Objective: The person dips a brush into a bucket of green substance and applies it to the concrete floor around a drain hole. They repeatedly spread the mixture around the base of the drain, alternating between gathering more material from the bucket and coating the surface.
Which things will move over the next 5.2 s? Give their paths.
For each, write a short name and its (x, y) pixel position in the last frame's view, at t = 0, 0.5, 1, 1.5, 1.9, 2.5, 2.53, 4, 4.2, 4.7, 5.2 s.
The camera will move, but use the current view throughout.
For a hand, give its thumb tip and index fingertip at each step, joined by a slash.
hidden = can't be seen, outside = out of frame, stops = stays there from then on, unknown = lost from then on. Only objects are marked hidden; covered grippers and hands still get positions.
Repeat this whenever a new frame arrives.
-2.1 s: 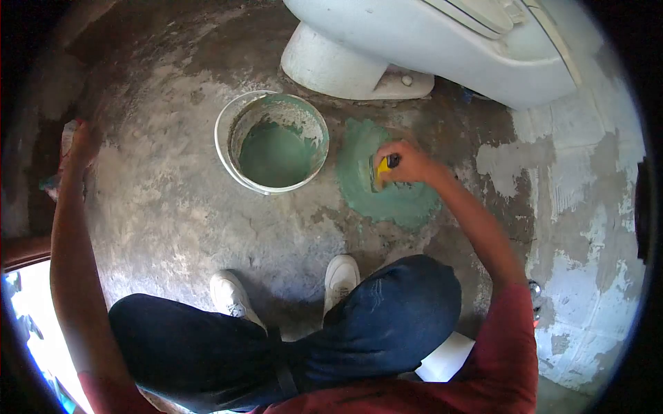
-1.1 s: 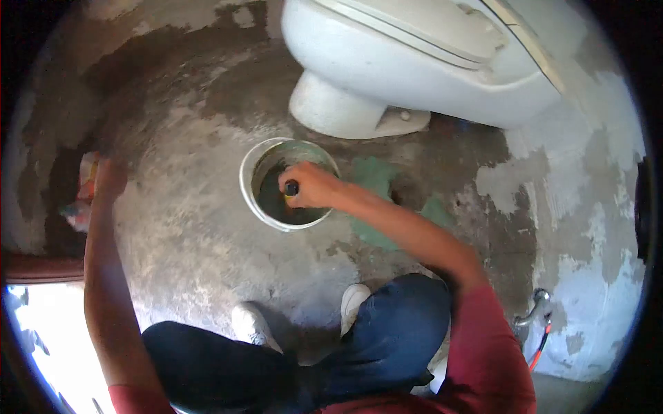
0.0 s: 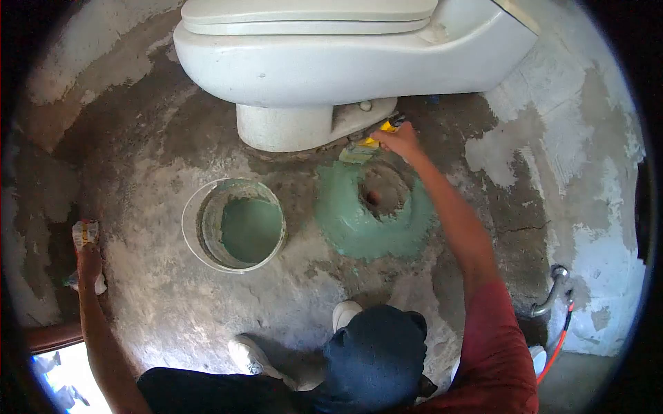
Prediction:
yellow-handled paintbrush: (372, 141) (377, 133) (390, 131) (398, 135) (341, 150) (354, 148) (348, 150) (226, 226) (238, 231) (281, 166) (380, 146)
left hand: (96, 249)/(94, 249) (93, 256)/(92, 260) (88, 256)/(89, 261) (91, 255)/(91, 256) (90, 252)/(90, 253) (90, 255)/(90, 253) (90, 254)/(90, 252) (97, 236)/(91, 226) (96, 240)/(88, 232) (101, 241)/(95, 232) (96, 241)/(95, 242)
right hand: (374, 135)/(384, 142) (374, 129)/(389, 125) (385, 124)/(401, 126) (396, 132)/(411, 127) (341, 148)/(350, 133) (359, 146)/(371, 136) (354, 145)/(367, 136) (232, 228)/(229, 213) (238, 234)/(229, 224) (299, 151)/(301, 155) (386, 138)/(391, 143)

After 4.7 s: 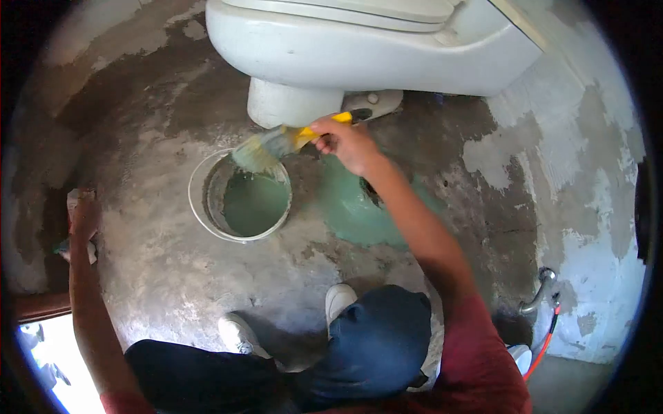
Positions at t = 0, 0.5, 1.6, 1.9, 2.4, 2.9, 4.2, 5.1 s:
yellow-handled paintbrush: (297, 138) (386, 134) (405, 139) (407, 136) (409, 141) (403, 140) (364, 134) (403, 136)
left hand: (97, 209)/(92, 199) (92, 206)/(91, 207) (92, 211)/(89, 210) (91, 211)/(88, 209) (88, 212)/(87, 210) (89, 210)/(87, 207) (92, 212)/(91, 212) (83, 216)/(83, 220)
right hand: (316, 125)/(316, 130) (393, 127)/(397, 132) (408, 129)/(415, 135) (407, 130)/(414, 134) (409, 138)/(412, 135) (406, 138)/(406, 130) (368, 129)/(373, 128) (404, 130)/(416, 137)

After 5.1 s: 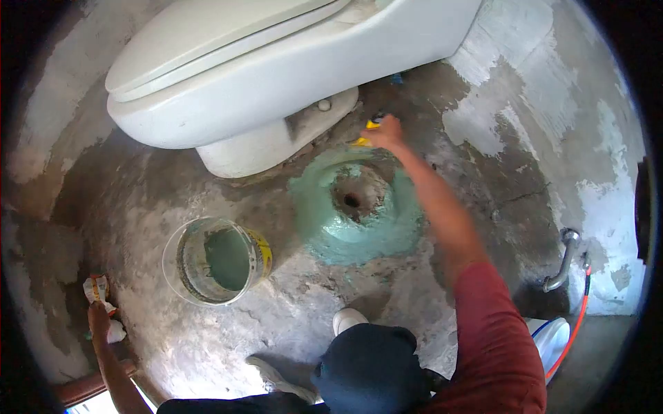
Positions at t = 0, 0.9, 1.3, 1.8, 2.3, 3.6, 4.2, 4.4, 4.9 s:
yellow-handled paintbrush: (365, 138) (392, 147) (437, 186) (204, 258) (200, 264) (419, 157) (418, 163) (427, 177) (414, 155)
left hand: (100, 304)/(102, 307) (138, 334)/(136, 332) (144, 324)/(141, 318) (143, 320)/(144, 321) (146, 323)/(147, 323) (147, 329)/(146, 330) (148, 326)/(147, 327) (148, 328)/(146, 328) (149, 322)/(148, 324)
right hand: (363, 132)/(380, 133) (391, 138)/(400, 147) (441, 175)/(448, 181) (209, 259)/(207, 246) (210, 265)/(197, 256) (431, 151)/(429, 157) (425, 152)/(426, 159) (432, 162)/(435, 169) (420, 145)/(422, 153)

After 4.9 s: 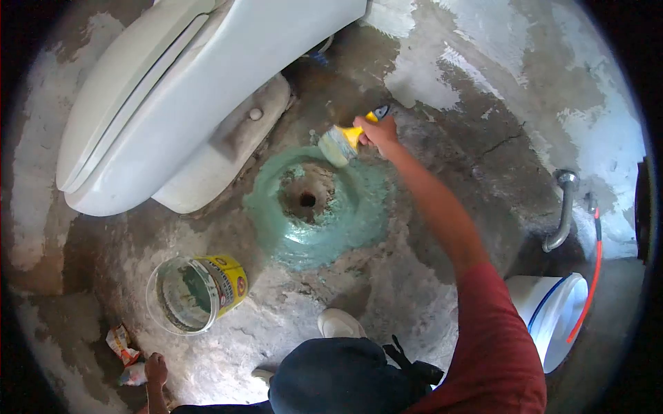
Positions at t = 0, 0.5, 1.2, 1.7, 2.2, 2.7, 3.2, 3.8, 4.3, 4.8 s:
yellow-handled paintbrush: (351, 137) (351, 137) (367, 149) (311, 132) (288, 133) (313, 137) (334, 141) (341, 134) (347, 136) (171, 308)
right hand: (355, 124)/(360, 132) (353, 123)/(359, 131) (364, 134)/(376, 144) (305, 121)/(320, 126) (283, 127)/(304, 120) (307, 126)/(323, 129) (328, 126)/(344, 130) (342, 119)/(351, 127) (353, 118)/(361, 122) (171, 305)/(168, 296)

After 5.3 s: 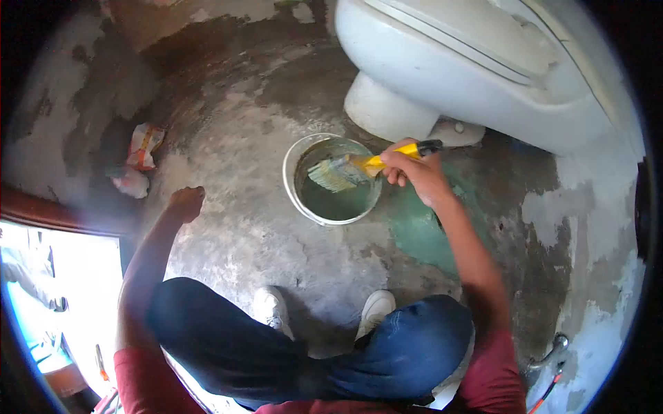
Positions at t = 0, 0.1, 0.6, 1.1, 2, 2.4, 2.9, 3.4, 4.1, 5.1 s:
yellow-handled paintbrush: (371, 165) (393, 173) (485, 266) (492, 180) (479, 172) (484, 167) (484, 168) (483, 174) (466, 161) (502, 193)
left hand: (198, 201)/(198, 199) (199, 199)/(200, 196) (199, 201)/(196, 202) (197, 203)/(193, 203) (196, 203)/(192, 206) (196, 204)/(193, 205) (195, 203)/(193, 205) (197, 202)/(193, 205) (184, 206)/(183, 208) (214, 201)/(209, 203)
right hand: (387, 157)/(387, 159) (419, 166)/(413, 171) (501, 273)/(495, 272) (504, 179)/(500, 182) (485, 165)/(487, 178) (487, 160)/(494, 165) (487, 167)/(490, 166) (483, 175)/(487, 170) (470, 159)/(476, 160) (510, 188)/(511, 197)

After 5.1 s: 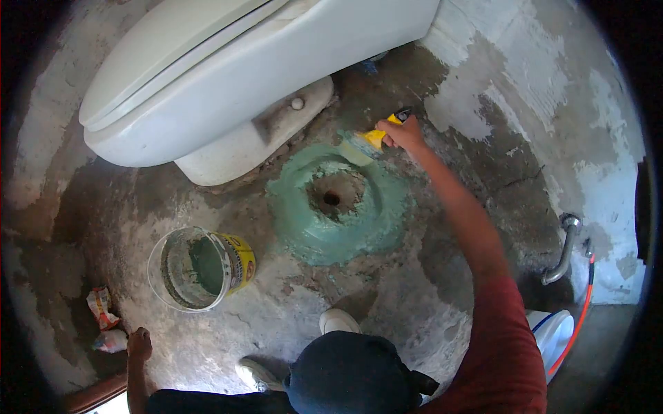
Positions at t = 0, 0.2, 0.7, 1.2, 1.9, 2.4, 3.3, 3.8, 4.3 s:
yellow-handled paintbrush: (373, 138) (374, 150) (396, 160) (390, 150) (398, 168) (401, 168) (404, 168) (401, 160) (412, 175)
right hand: (378, 125)/(387, 133) (382, 135)/(389, 141) (400, 144)/(404, 148) (398, 139)/(403, 144) (404, 152)/(407, 158) (408, 152)/(411, 158) (415, 158)/(418, 164) (415, 155)/(414, 162) (421, 169)/(424, 178)

